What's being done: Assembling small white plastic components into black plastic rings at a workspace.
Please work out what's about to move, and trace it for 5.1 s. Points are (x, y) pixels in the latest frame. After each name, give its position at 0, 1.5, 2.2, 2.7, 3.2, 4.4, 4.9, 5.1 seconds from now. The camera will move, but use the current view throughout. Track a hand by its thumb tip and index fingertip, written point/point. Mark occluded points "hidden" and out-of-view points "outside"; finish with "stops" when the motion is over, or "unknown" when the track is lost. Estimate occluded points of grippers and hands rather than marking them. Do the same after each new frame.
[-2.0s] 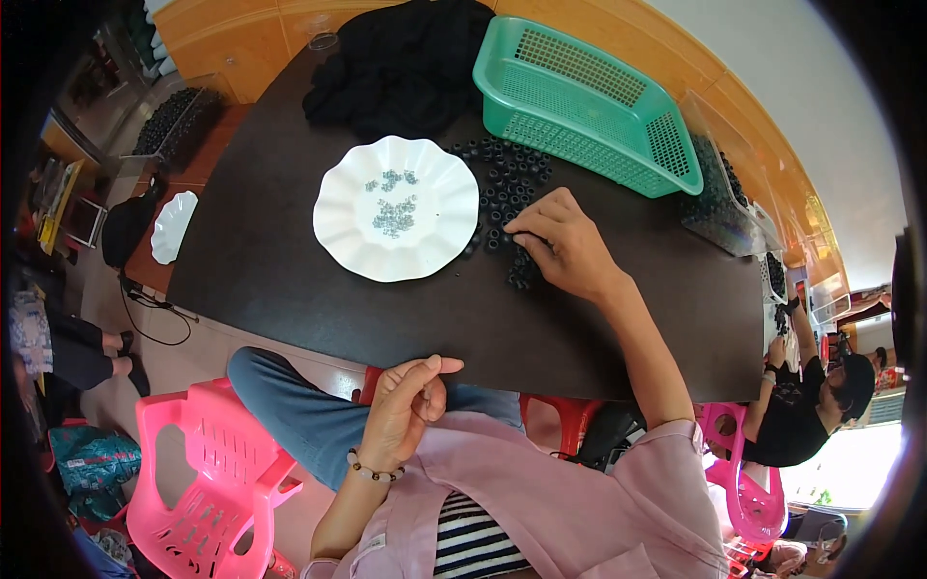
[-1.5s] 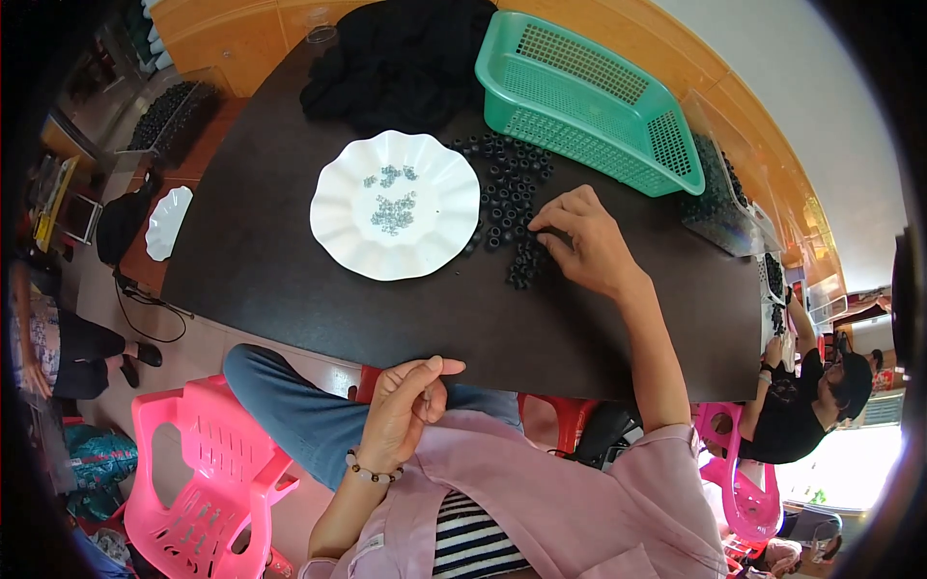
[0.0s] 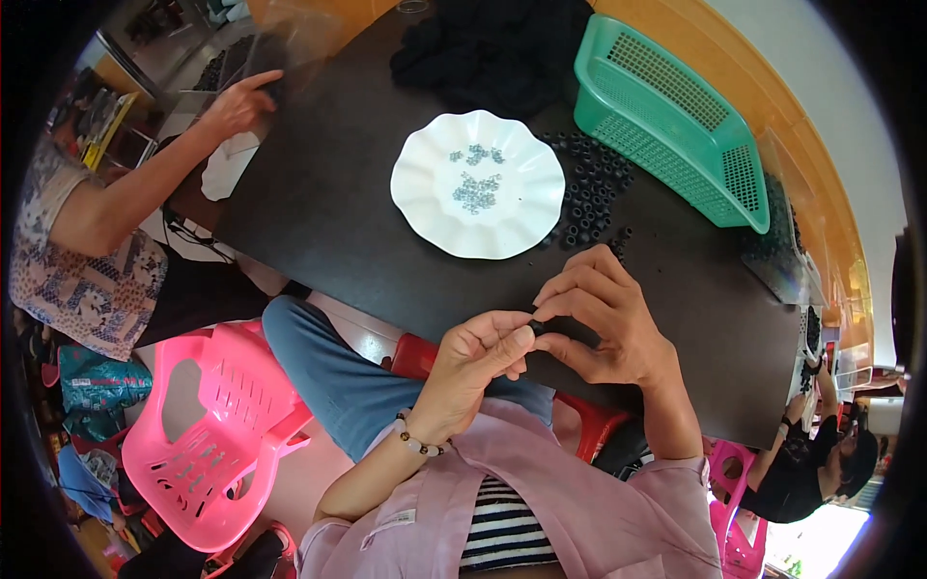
black plastic ring: (536, 327) (525, 341) (480, 297) (495, 296) (502, 268) (469, 164) (477, 169) hidden
left hand: (522, 328)/(534, 320) (507, 333)/(531, 336) (465, 295)/(487, 302) (480, 294)/(505, 298) (488, 264)/(512, 271) (494, 164)/(485, 156) stops
right hand: (543, 342)/(549, 316) (532, 352)/(528, 326) (566, 223)/(558, 205) (518, 160)/(486, 145) (526, 155)/(516, 148) (506, 150)/(496, 152) (507, 147)/(502, 165) (500, 152)/(502, 170)

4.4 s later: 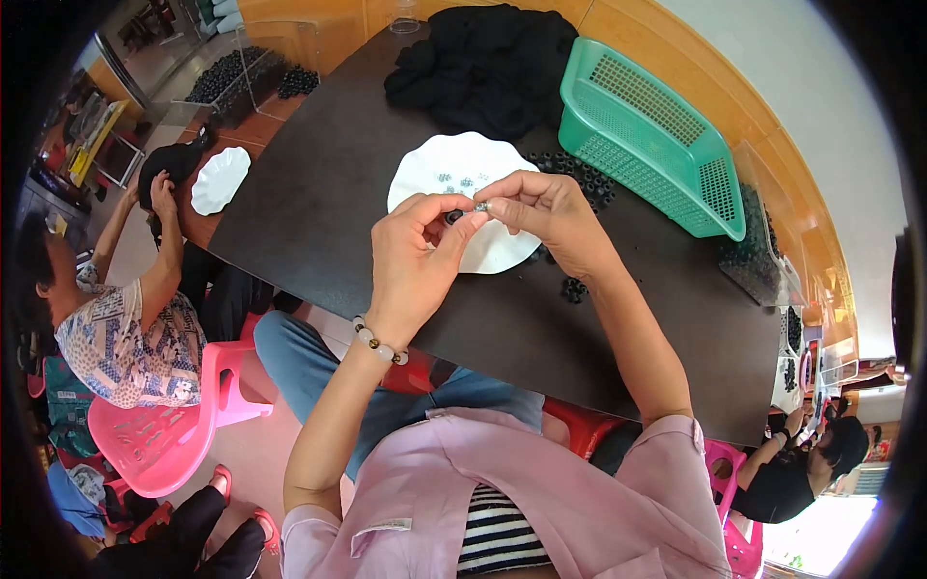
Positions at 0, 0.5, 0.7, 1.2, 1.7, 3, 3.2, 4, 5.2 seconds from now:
black plastic ring: (453, 217) (461, 224) hidden hidden hidden hidden hidden hidden (428, 176)
small tangle of metal springs: (482, 208) (483, 211) (480, 211) (478, 205) (494, 191) (495, 179) (501, 187) (483, 191) hidden
left hand: (478, 218)/(468, 207) (480, 223)/(474, 215) (475, 221)/(470, 214) (462, 202)/(478, 225) (485, 197)/(479, 197) (487, 177)/(484, 194) (492, 189)/(484, 193) (478, 187)/(472, 200) (456, 167)/(457, 180)
right hand: (490, 206)/(479, 203) (491, 201)/(485, 214) (484, 204)/(485, 218) (496, 200)/(488, 197) (504, 191)/(501, 195) (515, 191)/(509, 185) (513, 189)/(509, 193) (493, 193)/(492, 197) (531, 172)/(528, 163)

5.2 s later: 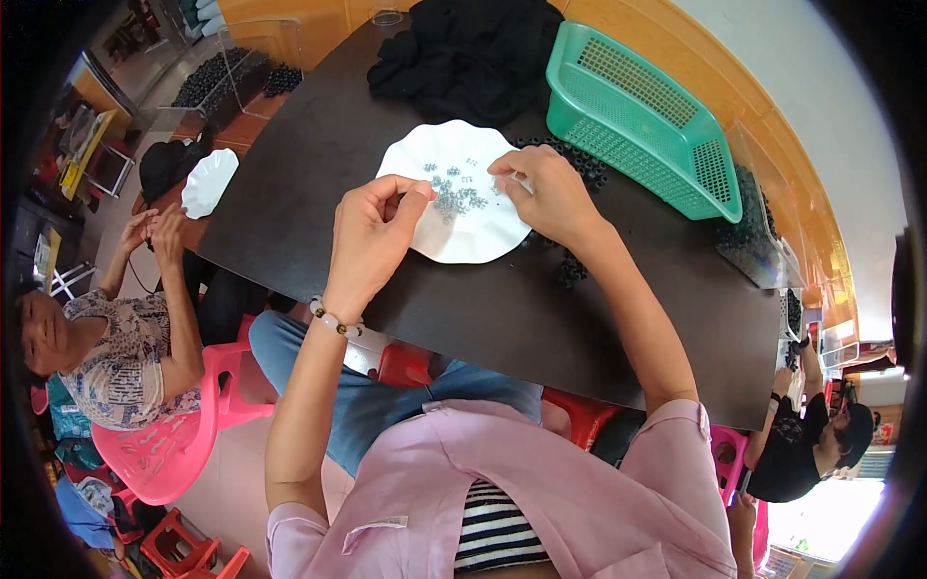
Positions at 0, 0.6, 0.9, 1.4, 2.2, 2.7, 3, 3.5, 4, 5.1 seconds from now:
black plastic ring: (397, 200) (383, 208) (395, 204) hidden hidden hidden hidden hidden (418, 185) hidden
small tangle of metal springs: hidden hidden (456, 197) hidden hidden (439, 183) (442, 177) (449, 179) (458, 176) (473, 178)
left hand: (424, 189)/(427, 200) (406, 198)/(407, 203) (423, 198)/(419, 199) (431, 198)/(425, 188) (441, 195)/(438, 202) (428, 181)/(434, 210) (436, 182)/(430, 206) (440, 182)/(430, 205) (449, 179)/(447, 189) (354, 198)/(377, 181)
right hand: (505, 182)/(502, 173) (479, 201)/(469, 192) (471, 204)/(464, 190) (447, 199)/(447, 187) (457, 191)/(458, 192) (450, 181)/(445, 181) (449, 178)/(449, 180) (457, 179)/(454, 176) (465, 178)/(459, 171) (481, 182)/(483, 179)

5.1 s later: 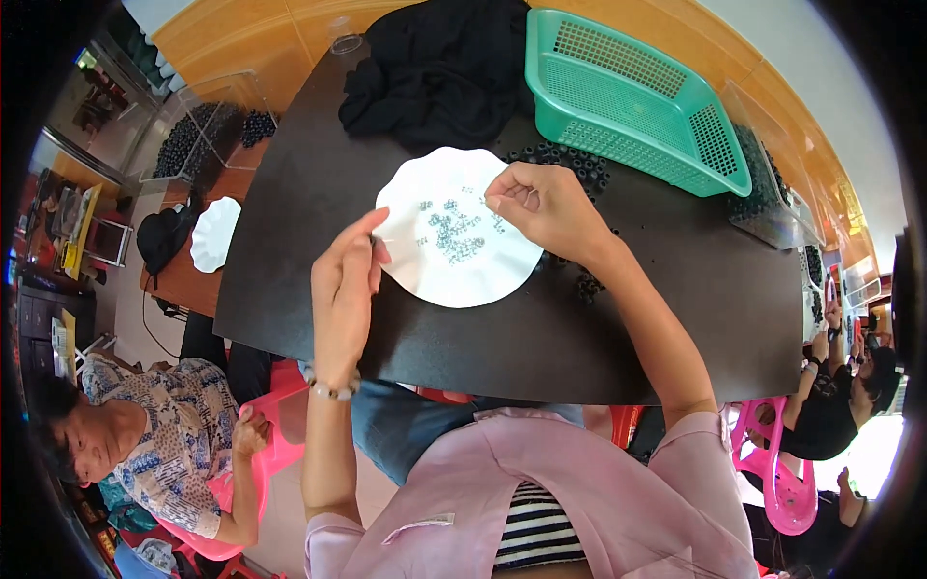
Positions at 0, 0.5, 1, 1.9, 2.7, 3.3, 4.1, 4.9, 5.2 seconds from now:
black plastic ring: hidden (425, 285) (413, 274) (451, 239) (449, 235) (448, 231) hidden hidden (441, 233)
left hand: (370, 240)/(389, 219) (428, 290)/(436, 275) (421, 272)/(432, 260) (476, 235)/(479, 236) (467, 227)/(474, 246) (471, 233)/(463, 215) (469, 225)/(458, 222) (465, 223)/(478, 239) (468, 226)/(464, 230)
right hand: (493, 202)/(495, 198) (504, 228)/(497, 213) (489, 241)/(485, 227) (492, 242)/(485, 227) (486, 234)/(482, 216) (476, 218)/(479, 238) (478, 218)/(482, 215) (488, 229)/(478, 217) (484, 221)/(474, 214)

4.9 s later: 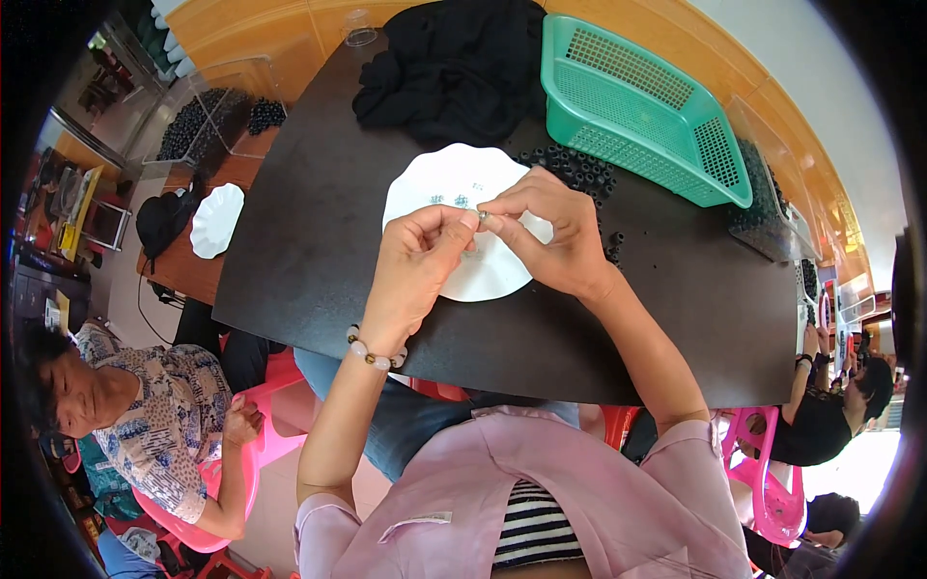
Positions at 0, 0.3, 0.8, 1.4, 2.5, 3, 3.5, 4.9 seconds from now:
black plastic ring: hidden (449, 227) (456, 226) hidden hidden (440, 270) (388, 263) (441, 257)
small tangle of metal springs: (461, 201) (461, 201) (461, 201) (461, 201) (461, 201) (461, 201) (461, 201) (483, 209)
left hand: (474, 217)/(485, 235) (476, 221)/(471, 225) (470, 224)/(467, 210) (479, 222)/(474, 222) (464, 206)/(462, 227) (463, 273)/(447, 270) (412, 262)/(413, 255) (476, 243)/(473, 241)
right hand: (496, 225)/(487, 212) (492, 217)/(482, 210) (491, 214)/(485, 214) (492, 217)/(490, 215) (486, 211)/(487, 205) (501, 243)/(487, 233) (479, 222)/(470, 214) (490, 238)/(479, 232)

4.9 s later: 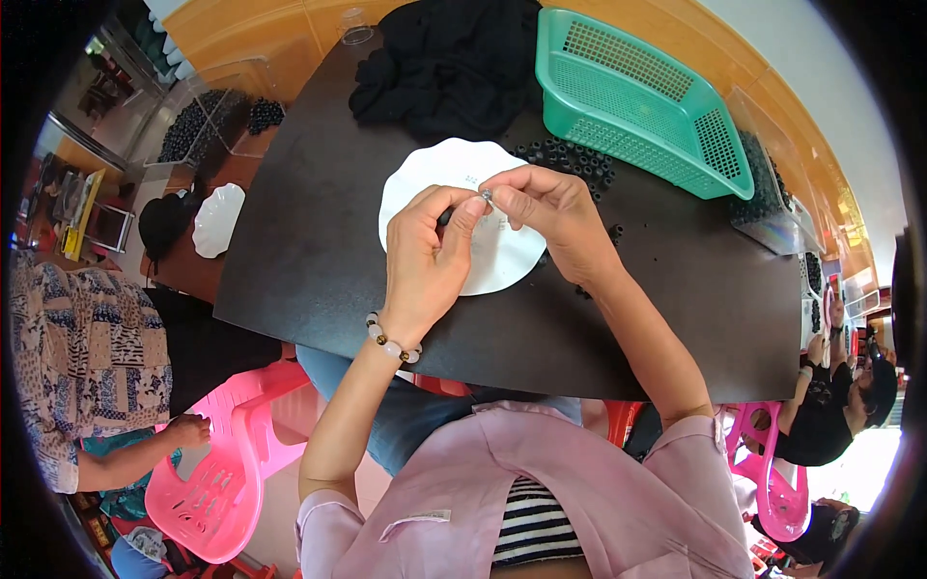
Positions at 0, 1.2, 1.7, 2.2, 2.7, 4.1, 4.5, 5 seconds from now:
small tangle of metal springs: (485, 195) (482, 202) (470, 214) (460, 214) (450, 214) (460, 194) (451, 157) (441, 154)
left hand: (483, 200)/(478, 203) (471, 189)/(471, 214) (463, 201)/(468, 237) (453, 229)/(452, 227) (439, 203)/(434, 230) (446, 177)/(452, 220) (447, 150)/(443, 192) (430, 150)/(440, 193)
right hand: (498, 196)/(485, 193) (488, 195)/(489, 210) (487, 210)/(484, 202) (459, 198)/(459, 239) (467, 218)/(466, 210) (467, 190)/(471, 213) (456, 160)/(464, 184) (450, 155)/(444, 147)

